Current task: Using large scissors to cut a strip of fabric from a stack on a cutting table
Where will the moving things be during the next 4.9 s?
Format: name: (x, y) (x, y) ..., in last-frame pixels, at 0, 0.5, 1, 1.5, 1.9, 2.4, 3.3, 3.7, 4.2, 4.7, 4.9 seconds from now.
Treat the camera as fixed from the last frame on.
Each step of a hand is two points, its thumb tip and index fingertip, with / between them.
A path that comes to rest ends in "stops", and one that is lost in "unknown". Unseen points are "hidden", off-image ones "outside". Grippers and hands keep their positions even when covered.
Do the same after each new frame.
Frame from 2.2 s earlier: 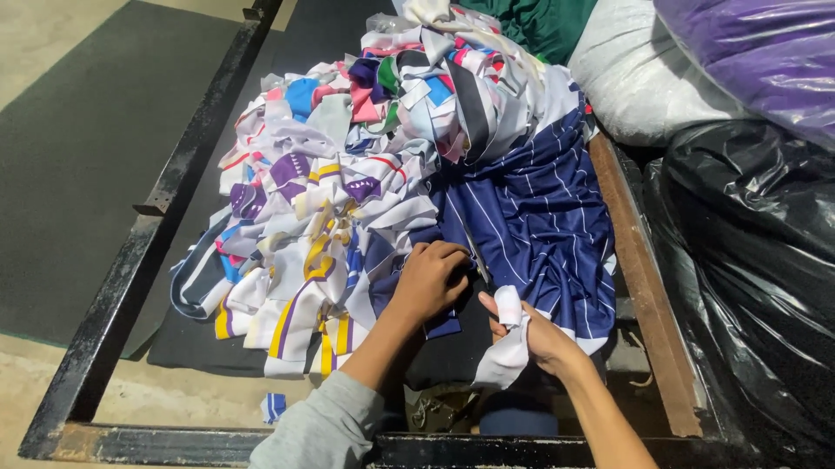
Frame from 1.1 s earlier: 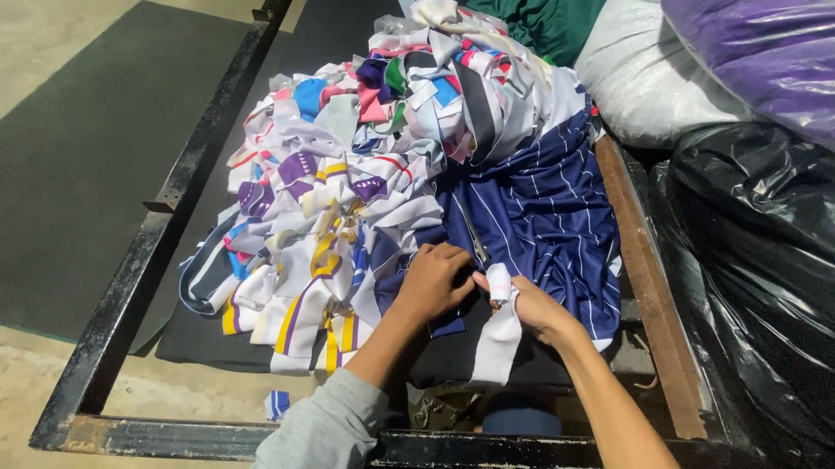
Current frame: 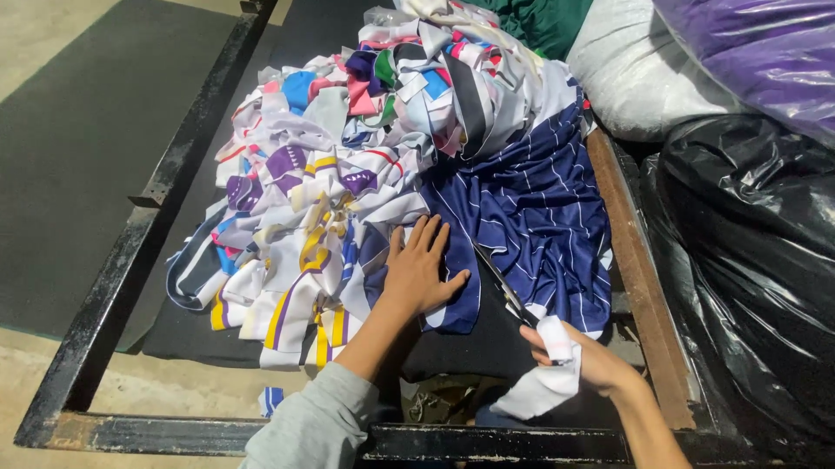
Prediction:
large scissors with white cloth-wrapped handle: (518, 309) (504, 296) (496, 291) (491, 285) (489, 280) (501, 281) (536, 314) (542, 301) (555, 274) (526, 267) (508, 242)
navy fabric strip with white end: hidden hidden hidden hidden hidden (457, 281) (471, 298) (471, 299) hidden hidden hidden
left hand: (469, 271)/(447, 223) (472, 273)/(443, 223) (473, 278)/(443, 229) (474, 278)/(443, 229) (475, 280)/(443, 229) (465, 288)/(428, 236) (492, 330)/(463, 258) (477, 271)/(470, 229) (511, 338)/(517, 302) (482, 286)/(483, 248) (510, 333)/(513, 305)
right hand: (523, 336)/(539, 341) (506, 329)/(516, 327) (492, 319)/(514, 343) (482, 319)/(509, 357) (476, 310)/(495, 338) (506, 305)/(505, 326) (543, 352)/(544, 351) (558, 346)/(541, 320) (546, 302)/(537, 296) (542, 292)/(537, 304) (504, 258)/(501, 271)

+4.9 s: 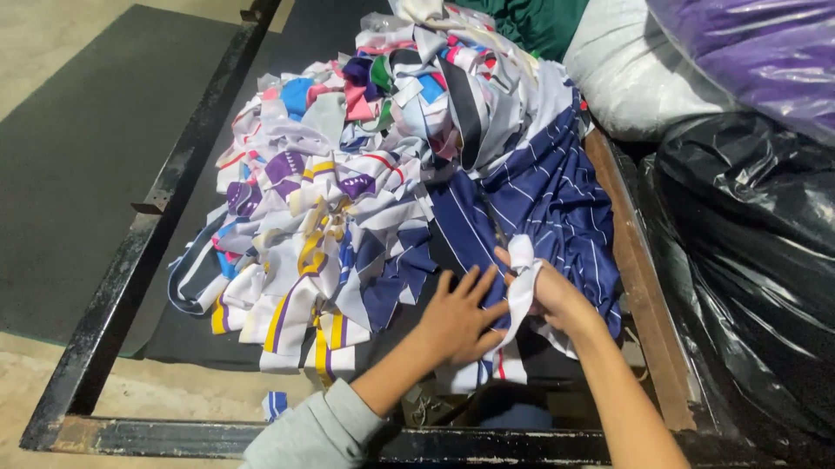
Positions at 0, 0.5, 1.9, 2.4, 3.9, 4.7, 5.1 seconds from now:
large scissors with white cloth-wrapped handle: (504, 244) (549, 288) (579, 383) (566, 370) (527, 341) stops
navy fabric with white pinstripes: (538, 224) (531, 229) (556, 232) (545, 224) (532, 223) stops
navy fabric strip with white end: hidden hidden (419, 280) (395, 263) hidden hidden hidden
left hand: (506, 334)/(509, 306) (484, 287)/(455, 228) (459, 174)/(460, 133) (450, 315)/(428, 310) (458, 293)/(441, 228) stops
right hand: (500, 260)/(497, 273) (556, 319)/(552, 340) (592, 426)/(600, 447) (587, 412)/(603, 431) (550, 385)/(572, 385) (552, 390)/(607, 414) (563, 397)/(580, 385)

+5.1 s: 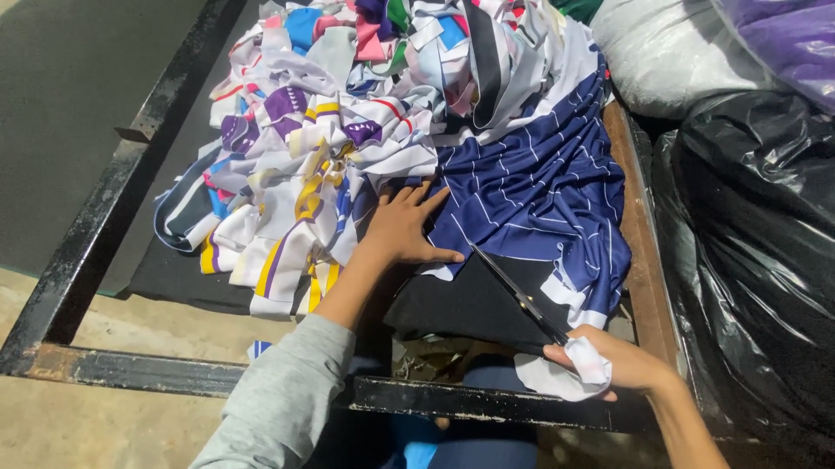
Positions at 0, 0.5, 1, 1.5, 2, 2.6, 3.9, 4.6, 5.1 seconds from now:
left hand: (461, 260)/(449, 186) (463, 262)/(449, 186) (469, 273)/(448, 189) (465, 248)/(449, 190) (465, 253)/(448, 190) (466, 256)/(448, 190) (474, 267)/(448, 189) (476, 276)/(446, 191) (478, 283)/(448, 193)
right hand: (556, 366)/(573, 357) (536, 353)/(588, 393) (541, 362)/(562, 374) (537, 361)/(567, 375) (540, 359)/(569, 375) (535, 356)/(578, 376) (526, 352)/(580, 375) (529, 353)/(561, 360) (523, 347)/(555, 363)

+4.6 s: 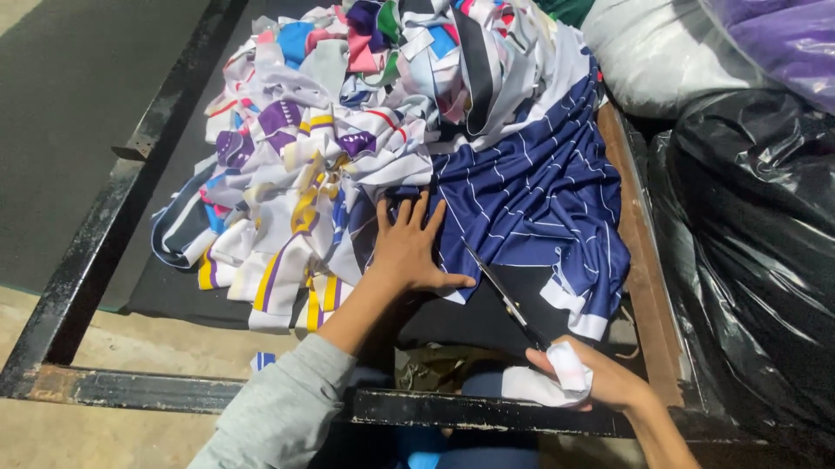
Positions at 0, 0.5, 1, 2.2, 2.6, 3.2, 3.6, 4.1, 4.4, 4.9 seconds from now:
large scissors with white cloth-wrapped handle: (517, 314) (514, 314) (510, 308) (503, 306) (504, 312) (498, 295) (504, 304) (513, 313) stops
left hand: (474, 284)/(442, 199) (477, 291)/(444, 201) (481, 299)/(448, 206) (472, 279)/(429, 205) (467, 279)/(443, 221) (443, 266)/(449, 258) (452, 266)/(454, 257) (470, 264)/(444, 206) (469, 264)/(435, 204) (469, 266)/(436, 205)
right hand: (531, 360)/(563, 366) (524, 354)/(557, 370) (515, 345)/(560, 381) (506, 334)/(539, 371) (502, 346)/(553, 397) (499, 331)/(532, 360) (508, 343)/(550, 376) (523, 355)/(552, 368) (525, 350)/(566, 382) (520, 357)/(560, 367)

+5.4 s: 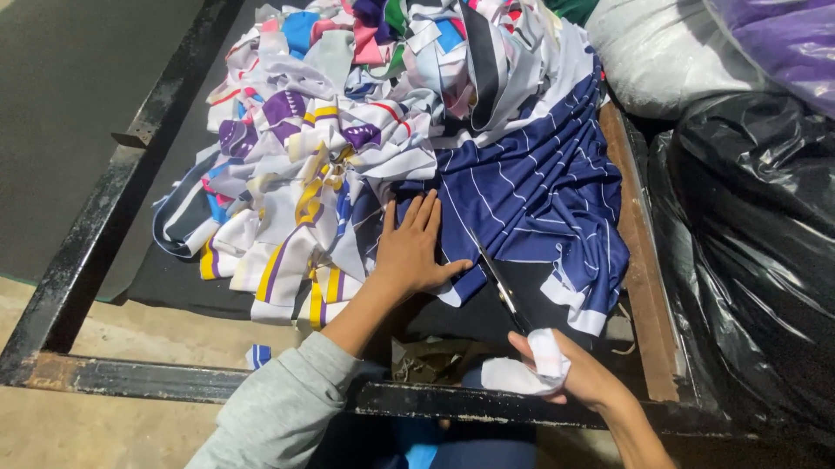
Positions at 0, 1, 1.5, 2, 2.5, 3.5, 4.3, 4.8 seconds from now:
large scissors with white cloth-wrapped handle: (508, 300) (502, 289) (494, 278) (493, 276) (486, 265) (474, 248) (520, 294) (547, 336)
navy fabric with white pinstripes: (539, 190) (539, 191) (539, 190) (540, 190) (539, 188) (538, 189) (540, 189) (555, 201)
left hand: (471, 263)/(438, 199) (474, 265)/(435, 198) (474, 267)/(435, 198) (473, 269)/(435, 199) (472, 273)/(433, 203) (471, 273)/(434, 203) (459, 252)/(453, 247) (476, 254)/(464, 209)
right hand: (506, 340)/(552, 379) (504, 330)/(533, 346) (501, 322)/(524, 330) (498, 311)/(531, 328) (497, 290)/(505, 328) (475, 256)/(494, 303) (531, 327)/(547, 368) (544, 380)/(603, 439)

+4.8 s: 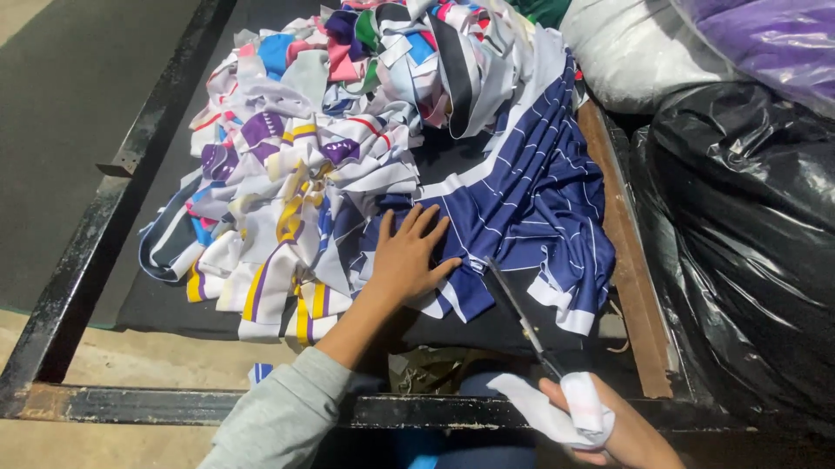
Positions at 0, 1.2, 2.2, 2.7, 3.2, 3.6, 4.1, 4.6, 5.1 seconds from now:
large scissors with white cloth-wrapped handle: (532, 339) (512, 307) (513, 310) (506, 303) (501, 297) (494, 291) (489, 289) (484, 283) (477, 277)
left hand: (461, 261)/(447, 217) (457, 279)/(409, 209) (456, 280)/(409, 209) (455, 281)/(409, 209) (456, 282)/(408, 209) (451, 281)/(421, 234) (445, 271)/(447, 267) (448, 272)/(447, 271) (450, 277)/(453, 271)
right hand: (532, 384)/(592, 441) (528, 349)/(579, 369) (532, 352)/(556, 360) (523, 337)/(561, 365) (515, 331)/(553, 358) (510, 330)/(553, 350) (508, 320)/(535, 357) (508, 328)/(499, 312) (493, 318)/(502, 332)

